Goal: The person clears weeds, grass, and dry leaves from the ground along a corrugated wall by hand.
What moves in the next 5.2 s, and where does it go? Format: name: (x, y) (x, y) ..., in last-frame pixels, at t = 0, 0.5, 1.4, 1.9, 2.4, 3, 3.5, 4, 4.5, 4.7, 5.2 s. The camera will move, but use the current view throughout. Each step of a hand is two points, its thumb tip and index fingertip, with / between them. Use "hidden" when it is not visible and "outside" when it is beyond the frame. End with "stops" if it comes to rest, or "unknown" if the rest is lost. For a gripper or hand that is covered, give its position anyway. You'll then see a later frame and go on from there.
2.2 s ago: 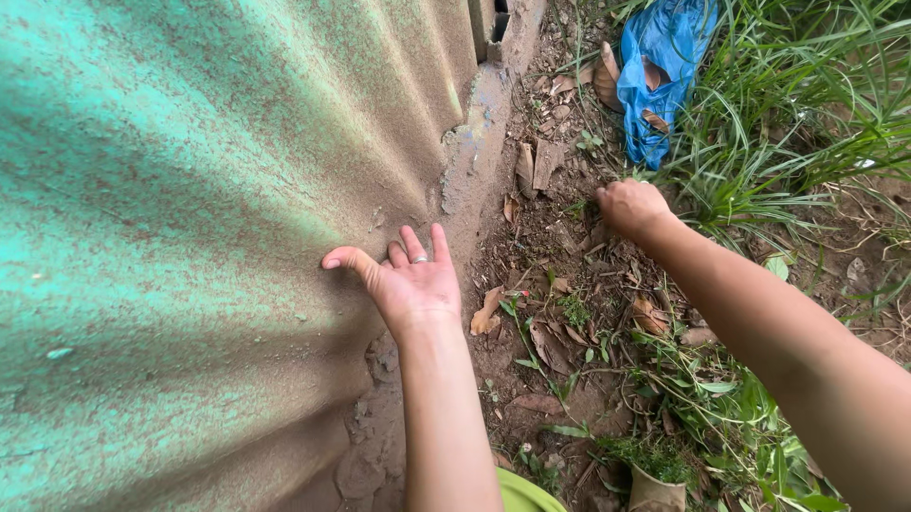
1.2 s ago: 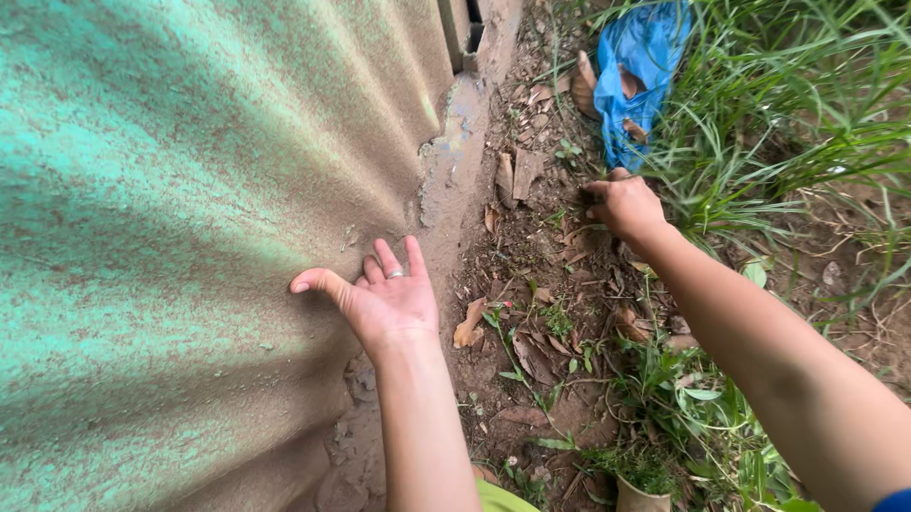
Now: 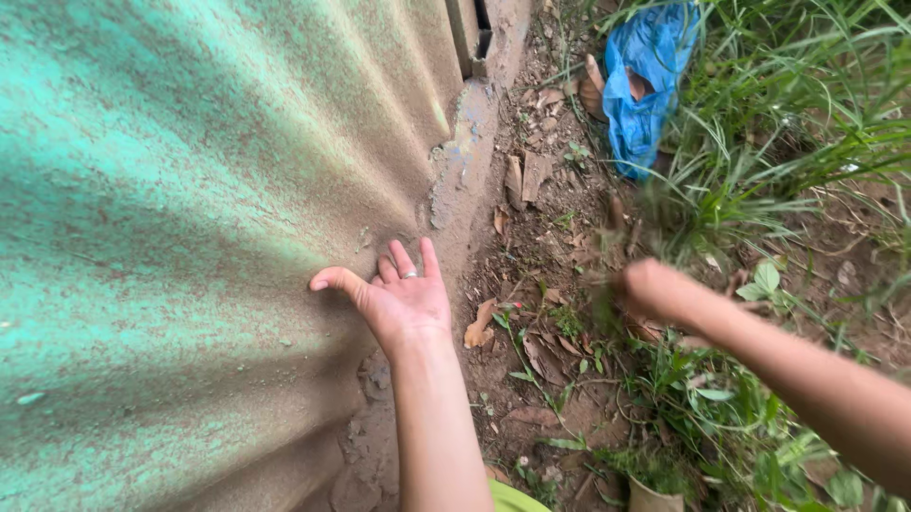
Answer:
left hand: (312, 281)/(373, 268) (314, 284)/(375, 266) (315, 282)/(375, 267) (315, 282)/(374, 263) (314, 283)/(372, 264) (315, 284)/(371, 265) (317, 283)/(374, 263) (318, 285)/(364, 262) (433, 223)/(438, 224) (462, 225)/(476, 225) (618, 307)/(609, 299)
right hand: (629, 296)/(622, 301) (628, 275)/(607, 256) (595, 334)/(608, 338) (552, 227)/(552, 222) (535, 221)/(532, 215) (552, 238)/(551, 235) (528, 289)/(531, 260) (539, 277)/(534, 279) (808, 376)/(806, 377) (854, 336)/(846, 334) (859, 222)/(860, 224)

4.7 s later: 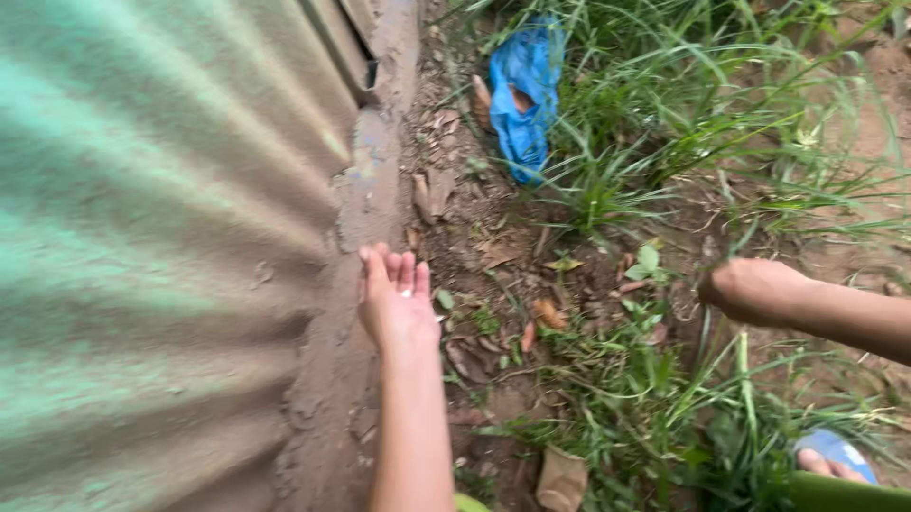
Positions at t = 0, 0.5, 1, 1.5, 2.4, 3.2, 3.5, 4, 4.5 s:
long-bladed grass clump: hidden (776, 214) (776, 214) (785, 204) (756, 279) (764, 315) stops
left hand: (361, 255)/(379, 251) (506, 309)/(503, 303) (635, 337)/(627, 324) (705, 402)/(686, 383) (665, 400)/(654, 385) (654, 410)/(636, 388) (649, 409)/(633, 390) (625, 442)/(607, 415) (605, 474)/(587, 447)
right hand: (720, 301)/(715, 301) (718, 203)/(721, 204) (700, 297)/(708, 296) (774, 222)/(771, 216) (736, 261)/(722, 259) (752, 192)/(747, 183) (742, 229)/(745, 229) (660, 211)/(641, 202) (647, 229)/(644, 232)

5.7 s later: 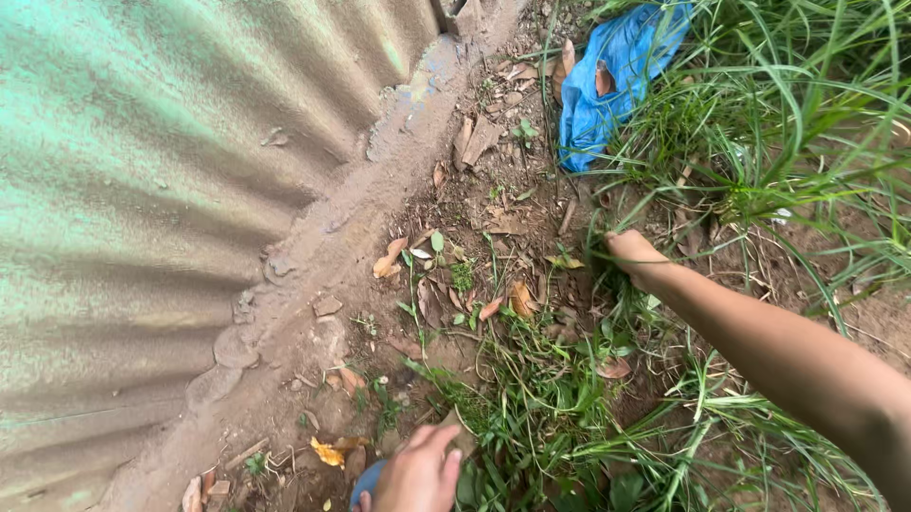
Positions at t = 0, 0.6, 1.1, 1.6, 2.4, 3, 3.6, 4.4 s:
spiky grass tuft: (623, 256) (574, 307) (716, 349) hidden hidden hidden hidden hidden
thin green grass bunch: (680, 142) (680, 142) (680, 142) (680, 142) (680, 142) (680, 142) (668, 143) (674, 382)
left hand: (461, 454)/(460, 427) (528, 394)/(521, 385) stops
right hand: (607, 235)/(605, 249) (592, 323)/(595, 322) (700, 328)/(698, 331) (576, 254)/(564, 248) (522, 218)/(544, 211) (521, 183)/(524, 192) (643, 182)/(649, 177) (633, 376)/(628, 381)

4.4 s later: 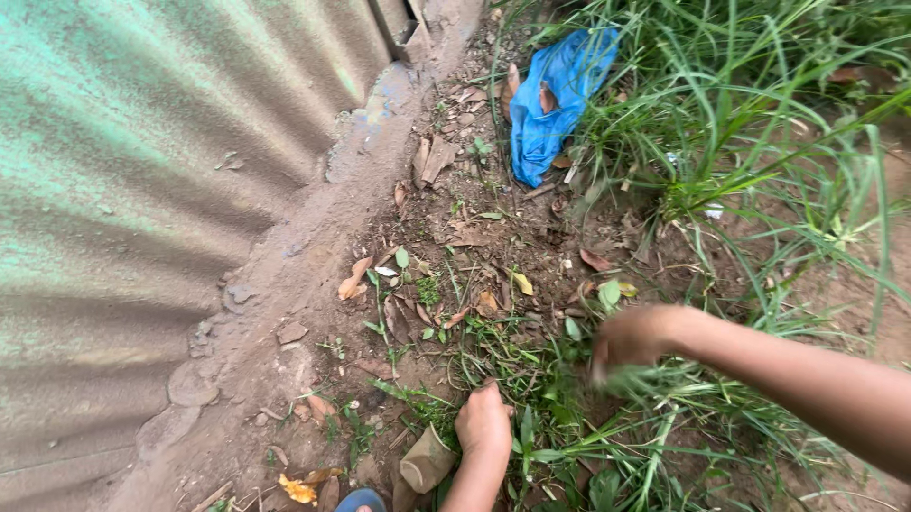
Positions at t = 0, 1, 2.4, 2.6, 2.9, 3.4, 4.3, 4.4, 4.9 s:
large tall grass clump: (633, 128) (633, 128) (633, 128) (650, 128) (654, 139) (663, 232) hidden hidden hidden
right hand: (601, 375)/(597, 380) (674, 263)/(659, 249) (601, 163)/(597, 135) (612, 141)/(616, 135) (608, 157)/(614, 154) (606, 277)/(612, 280) (640, 192)/(647, 190) (638, 195)/(645, 193) (643, 164)/(643, 162)

